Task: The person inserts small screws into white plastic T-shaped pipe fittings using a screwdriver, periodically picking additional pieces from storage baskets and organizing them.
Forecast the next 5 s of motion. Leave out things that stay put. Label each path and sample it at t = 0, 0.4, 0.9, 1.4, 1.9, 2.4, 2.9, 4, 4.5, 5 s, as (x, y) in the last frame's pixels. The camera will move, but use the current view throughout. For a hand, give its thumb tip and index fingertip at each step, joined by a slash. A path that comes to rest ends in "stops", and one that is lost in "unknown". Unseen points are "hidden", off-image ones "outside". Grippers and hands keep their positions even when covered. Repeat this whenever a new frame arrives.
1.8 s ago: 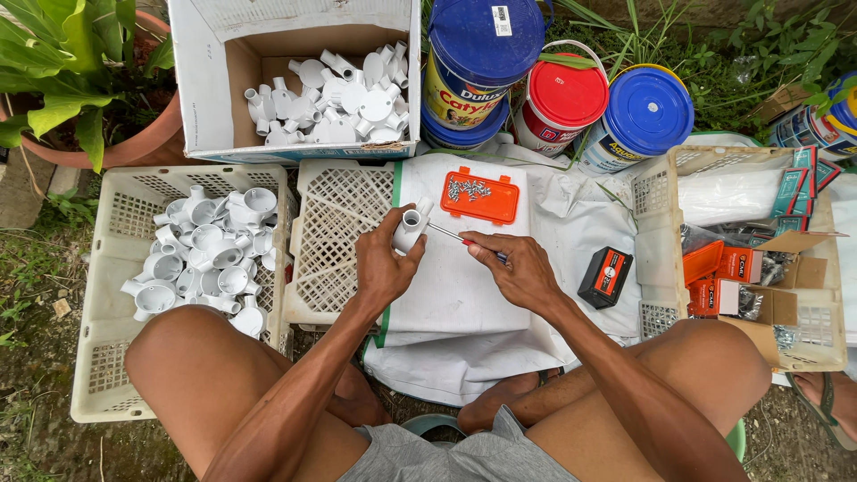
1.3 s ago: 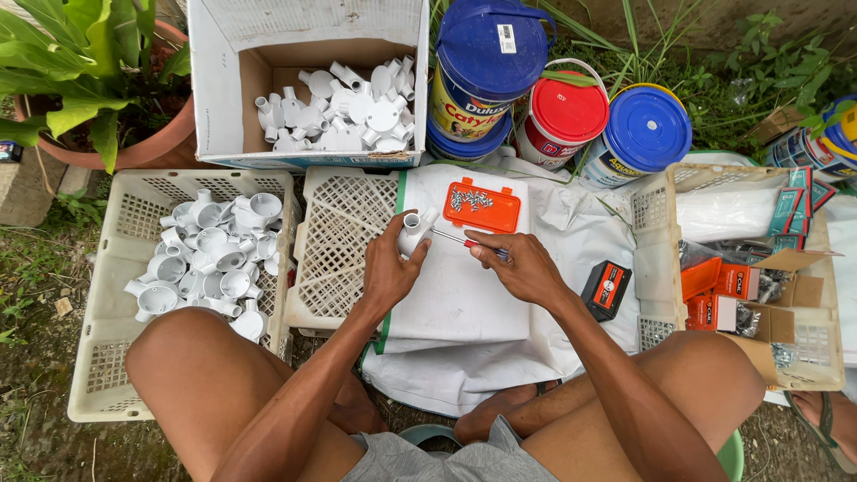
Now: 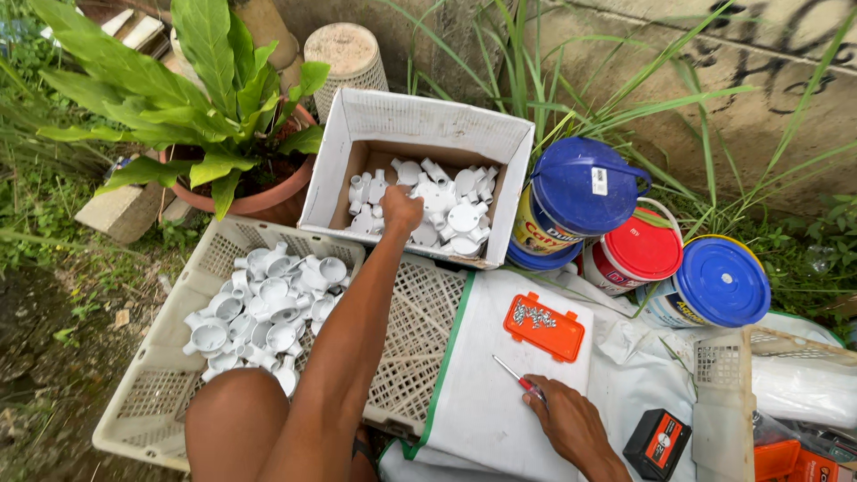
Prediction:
screwdriver with red and blue handle: (524, 382) (528, 372) (533, 359) (555, 369) stops
white T-shaped pipe fitting body: hidden hidden hidden hidden hidden (346, 310) (490, 364) (514, 375) stops
left hand: (418, 200)/(408, 189) (341, 226)/(346, 227) (245, 359)/(255, 351) (284, 398)/(276, 376) (288, 397)/(276, 356) (340, 340)/(304, 306) (476, 425)/(446, 335) (315, 357)/(306, 360) (275, 349)/(276, 341) (298, 330)/(295, 325)
right hand: (527, 396)/(527, 379) (530, 391)/(537, 369) (522, 362)/(528, 347) (475, 380)/(476, 373) (466, 382)/(467, 374) (451, 379)/(457, 365) (462, 399)/(480, 350) (491, 359)/(496, 342) (507, 356)/(512, 337) (521, 381)/(523, 363)

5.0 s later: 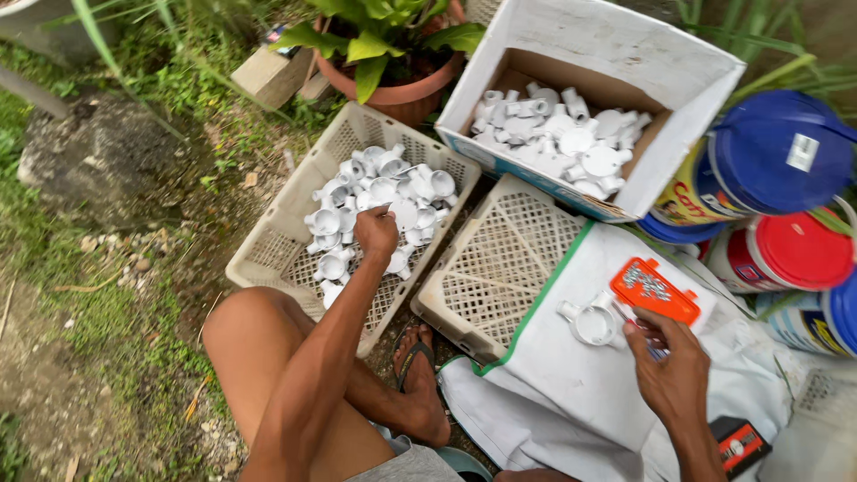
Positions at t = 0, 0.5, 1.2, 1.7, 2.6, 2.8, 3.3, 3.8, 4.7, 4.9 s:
white T-shaped pipe fitting body: (595, 323) (595, 323) (596, 306) (592, 305) (613, 296) (622, 297) (629, 297) (623, 294) (618, 292) (600, 270)
round white plastic lid: (400, 213) (593, 310) (618, 317) (615, 315) (649, 316) (665, 318) (677, 319) (669, 314) (661, 312) (639, 287)
left hand: (390, 213)/(387, 208) (583, 295)/(586, 287) (607, 318)/(595, 317) (604, 318)/(587, 315) (665, 321)/(622, 271) (673, 324)/(663, 287) (682, 330)/(670, 288) (671, 326)/(660, 289) (670, 319)/(655, 293) (655, 293)/(635, 270)
right hand: (630, 328)/(636, 311) (651, 348)/(650, 330) (607, 333)/(635, 303) (601, 328)/(632, 306) (627, 325)/(674, 306) (647, 332)/(697, 313) (660, 334)/(715, 316) (657, 330)/(711, 310) (648, 327)/(696, 305) (718, 304)/(718, 290)

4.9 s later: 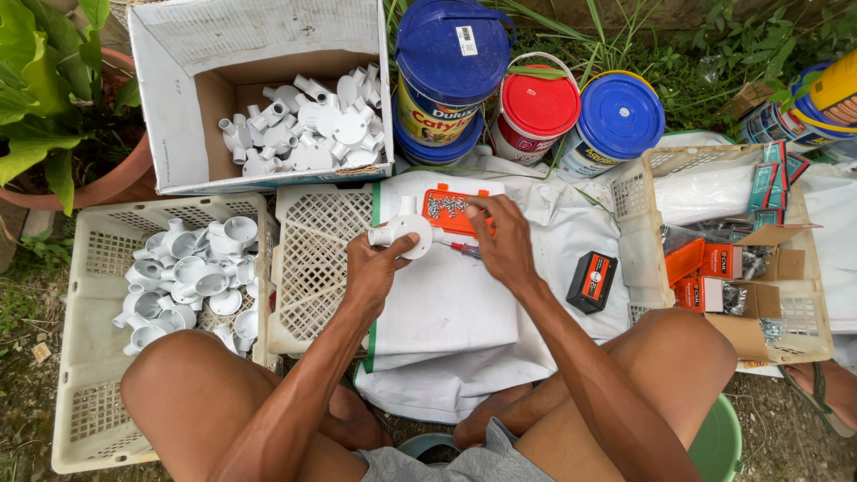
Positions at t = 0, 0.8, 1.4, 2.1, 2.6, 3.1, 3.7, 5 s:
white T-shaped pipe fitting body: (407, 234) (407, 234) (414, 232) (427, 234) (432, 237) (436, 241) (436, 241) (428, 232)
round white plastic lid: (411, 237) (411, 237) (418, 233) (431, 236) (436, 240) (441, 243) (442, 244) (434, 235)
small silver screw: hidden hidden (455, 228) hidden hidden hidden hidden (451, 248)
left hand: (418, 236)/(406, 225) (421, 234)/(409, 222) (425, 233)/(412, 218) (434, 235)/(426, 221) (444, 241)/(434, 229) (448, 245)/(437, 231) (450, 248)/(437, 232) (442, 235)/(426, 216)
right hand: (466, 214)/(465, 202) (463, 218)/(458, 215) (461, 226)/(448, 218) (456, 246)/(451, 244) (438, 265)/(449, 264) (440, 269)/(454, 271) (438, 271)/(451, 272) (452, 255)/(453, 244)

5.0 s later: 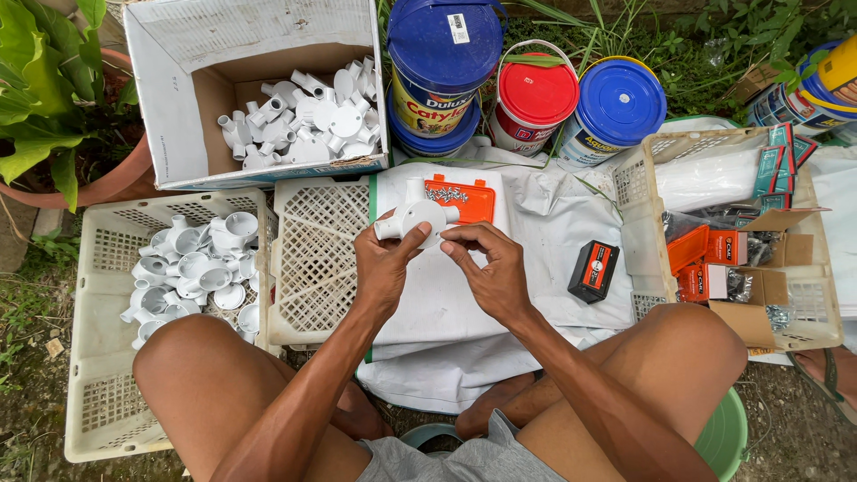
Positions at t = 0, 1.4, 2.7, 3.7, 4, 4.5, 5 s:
screwdriver with red and blue handle: (454, 237) (454, 237) (454, 237) (451, 252) (453, 253) (453, 252) (451, 259)
white T-shaped pipe fitting body: (419, 221) (422, 226) (408, 222) (386, 218) (388, 219) (391, 223) (393, 225)
round white plastic lid: (424, 224) (429, 229) (417, 224) (396, 221) (398, 221) (402, 227) (404, 229)
small silver screw: (441, 236) (440, 241) (432, 233) (407, 232) (409, 233) (407, 240) (409, 242)
left hand: (432, 224)/(417, 205) (439, 234)/(420, 210) (420, 229)/(401, 209) (401, 221)/(383, 209) (402, 224)/(383, 209) (408, 234)/(390, 211) (407, 233)/(392, 208)
right hand: (442, 243)/(442, 232) (445, 246)/(443, 241) (445, 229)/(454, 223) (466, 262)/(452, 247) (467, 264)/(452, 248) (474, 265)/(449, 251) (462, 265)/(451, 258)

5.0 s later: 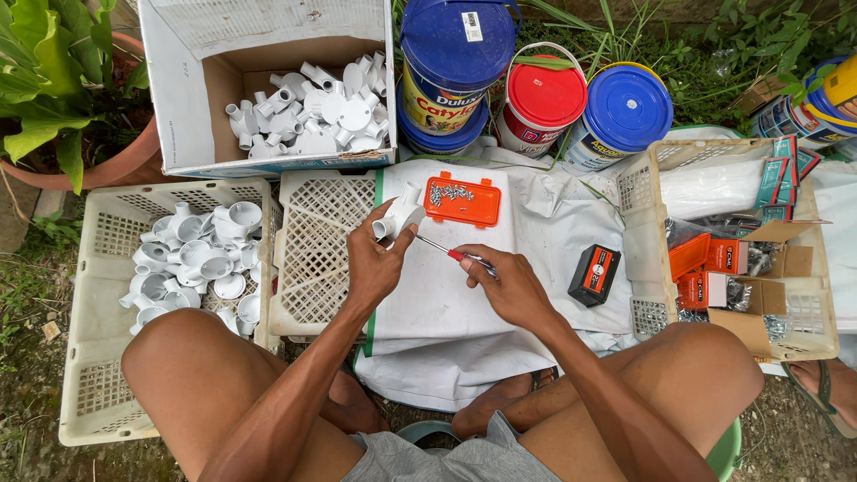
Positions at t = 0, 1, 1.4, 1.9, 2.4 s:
screwdriver with red and blue handle: (457, 254) (452, 258) (449, 260) (446, 256) (443, 245)
left hand: (414, 227)/(400, 201) (413, 229)/(400, 202) (410, 234)/(396, 213) (410, 232)/(394, 207) (402, 227)/(384, 210)
right hand: (467, 261)/(457, 253) (460, 266)/(449, 255) (457, 274)/(450, 254) (454, 262)/(441, 251) (450, 252)/(439, 240)

